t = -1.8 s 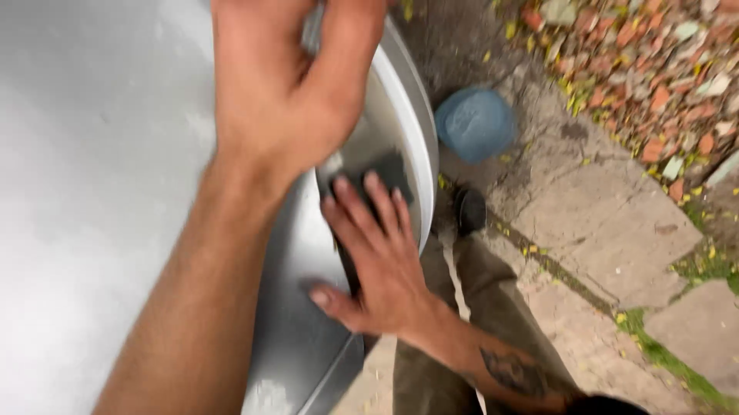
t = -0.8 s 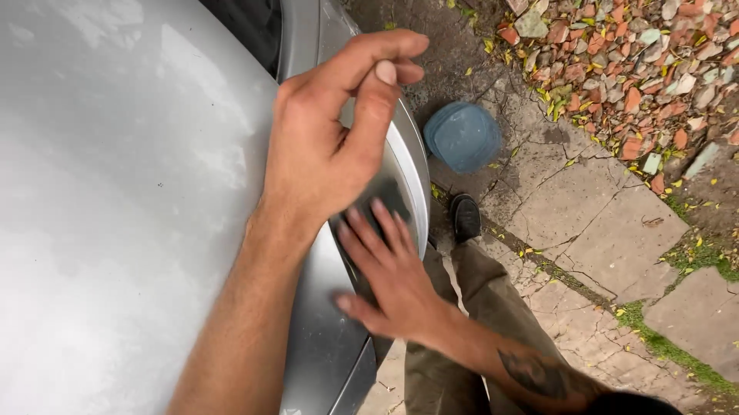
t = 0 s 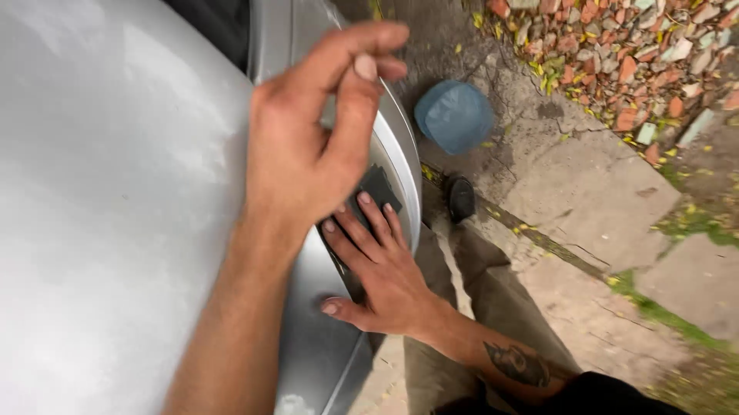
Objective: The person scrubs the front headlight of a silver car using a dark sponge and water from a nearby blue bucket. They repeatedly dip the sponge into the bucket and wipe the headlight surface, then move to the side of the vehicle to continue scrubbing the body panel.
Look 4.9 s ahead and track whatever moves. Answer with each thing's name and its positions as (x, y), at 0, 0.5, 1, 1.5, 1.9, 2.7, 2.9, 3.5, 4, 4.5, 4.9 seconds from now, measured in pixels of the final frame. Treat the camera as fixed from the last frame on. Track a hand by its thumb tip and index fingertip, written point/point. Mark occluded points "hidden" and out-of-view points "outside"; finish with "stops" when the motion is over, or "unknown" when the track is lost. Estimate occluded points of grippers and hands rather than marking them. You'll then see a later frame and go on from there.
dark sandpaper sheet: (365, 205) (382, 271) (350, 218) (374, 230) (386, 239) (384, 269) (365, 201) (387, 265) (361, 221) (395, 290) (392, 284)
left hand: (364, 65)/(389, 25) (371, 57)/(396, 13) (390, 68)/(421, 26) (391, 47)/(420, 8) (375, 31)/(397, 2) (358, 53)/(379, 37) (357, 21)/(374, 30) (360, 46)/(383, 17) (368, 45)/(390, 23) (379, 46)/(396, 22) (385, 49)/(396, 27)
right hand: (328, 309)/(333, 234) (372, 304)/(375, 246) (353, 247)/(344, 197) (366, 267)/(363, 217) (367, 269)/(365, 215) (368, 291)/(370, 240) (345, 252)/(346, 185) (359, 297)/(363, 240) (347, 272)/(344, 220) (366, 310)/(371, 262) (364, 310)/(369, 261)

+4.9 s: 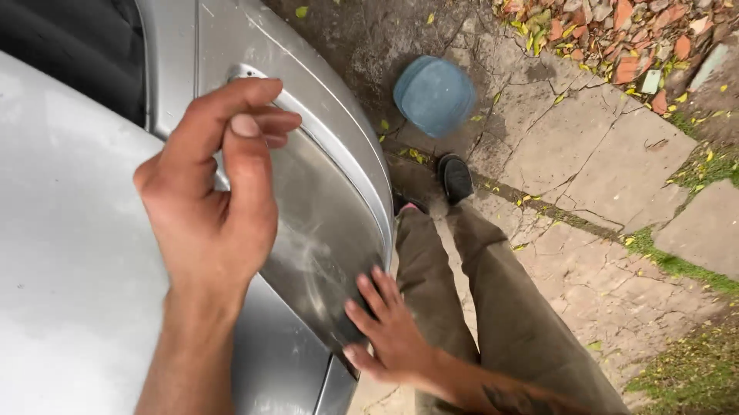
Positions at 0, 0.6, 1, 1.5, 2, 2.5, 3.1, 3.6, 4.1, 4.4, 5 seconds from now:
dark sandpaper sheet: (365, 309) (360, 294) (346, 275) (291, 182) (340, 264) (283, 178) (303, 229) (309, 223) (303, 215) (312, 249) (305, 239)
left hand: (253, 115)/(269, 83) (246, 111)/(266, 77) (247, 104)/(265, 67) (254, 109)/(269, 70) (250, 104)/(270, 72) (241, 106)/(257, 73) (175, 84)/(197, 43) (195, 88)/(218, 58) (196, 81)/(215, 42) (196, 76)/(222, 36) (193, 63)/(208, 69)
right hand: (341, 337)/(336, 290) (335, 332)/(329, 280) (326, 307)/(320, 249) (286, 257)/(274, 181) (325, 291)/(314, 233) (288, 252)/(271, 184) (292, 272)/(274, 203) (303, 268)/(290, 205) (287, 255)/(270, 193) (301, 282)/(286, 215) (303, 266)/(283, 214)

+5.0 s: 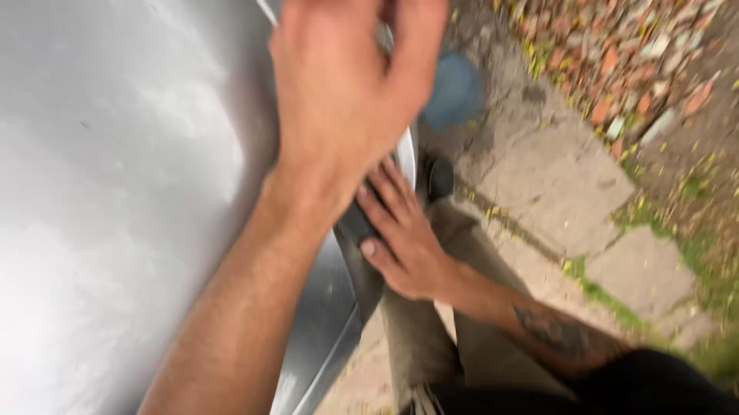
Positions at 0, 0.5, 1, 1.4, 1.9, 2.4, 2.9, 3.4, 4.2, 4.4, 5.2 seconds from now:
dark sandpaper sheet: (364, 213) (359, 188) (384, 196) (381, 188) (404, 224) (420, 265) (341, 138) (385, 259) (380, 207) (339, 142) (392, 247)
left hand: (417, 11)/(411, 22) (374, 4)/outside outside (316, 36)/(336, 25) (421, 235)/(418, 183) (432, 253)/(440, 208) (395, 197)/(378, 138) (408, 268)/(408, 212) (415, 240)/(402, 183) (393, 191)/(375, 131) (419, 261)/(412, 204)
right hand: (357, 239)/(346, 185) (336, 202)/(325, 155) (371, 225)/(362, 177) (372, 213)/(362, 157) (429, 203)/(418, 164) (409, 153)/(405, 111) (408, 159)/(395, 124) (412, 159)/(398, 124) (419, 155)/(404, 119) (419, 151)/(405, 116) (425, 154)/(410, 118)

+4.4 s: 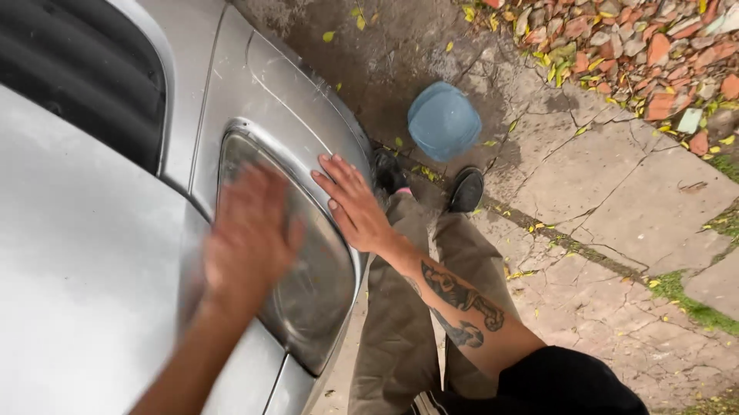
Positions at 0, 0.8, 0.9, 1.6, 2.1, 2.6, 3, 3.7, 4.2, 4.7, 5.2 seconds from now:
dark sandpaper sheet: (254, 202) (321, 281) (288, 223) (257, 220) (336, 332) (310, 245) (319, 278) (335, 327) (275, 244) (327, 325) (273, 196)
left hand: (314, 234)/(289, 185) (350, 291)/(340, 240) (325, 243)/(304, 190) (331, 258)/(306, 211) (351, 332)/(353, 293) (348, 279)/(344, 245) (350, 305)/(348, 271) (352, 338)/(351, 299) (334, 284)/(322, 240) (354, 328)/(355, 288) (322, 224)/(308, 191)
right hand: (330, 197)/(312, 168) (334, 200)/(316, 170) (335, 199)/(316, 169) (334, 200)/(319, 171) (334, 196)/(322, 169) (334, 193)/(321, 164) (333, 194)/(321, 167) (339, 189)/(329, 164) (341, 191)/(331, 165) (341, 192)/(331, 166) (349, 193)/(328, 169)

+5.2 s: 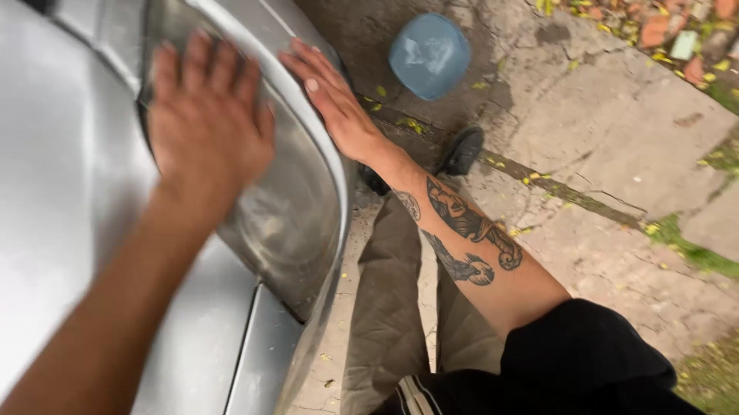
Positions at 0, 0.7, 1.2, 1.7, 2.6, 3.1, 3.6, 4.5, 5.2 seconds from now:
dark sandpaper sheet: (208, 81) (576, 401) hidden hidden hidden hidden hidden hidden hidden
left hand: (277, 124)/(257, 83) (581, 414)/(582, 353) unknown
right hand: (309, 84)/(283, 61) outside/(628, 410) unknown

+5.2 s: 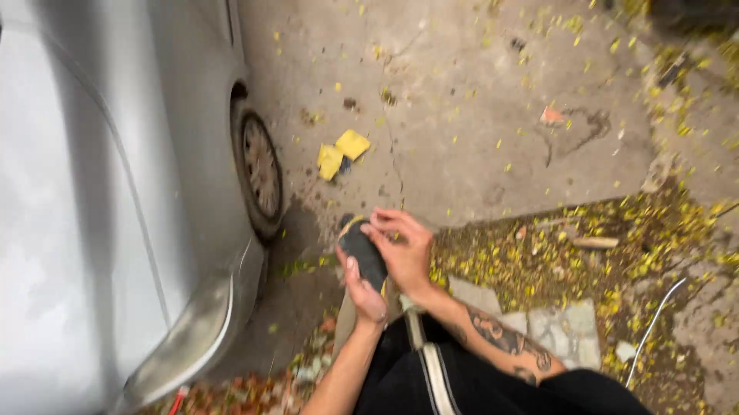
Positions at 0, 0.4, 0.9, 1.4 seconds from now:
dark sandpaper sheet: (364, 254) (332, 161) (345, 151) (336, 128)
small dark sandpaper piece: hidden hidden (335, 158) (332, 182)
left hand: (349, 266)/(344, 234) (328, 165)/(323, 154) (338, 158)/(333, 167) (316, 175)/(319, 180)
right hand: (361, 229)/(369, 224) (333, 135)/(333, 133) (349, 143)/(349, 140) (345, 122)/(339, 121)

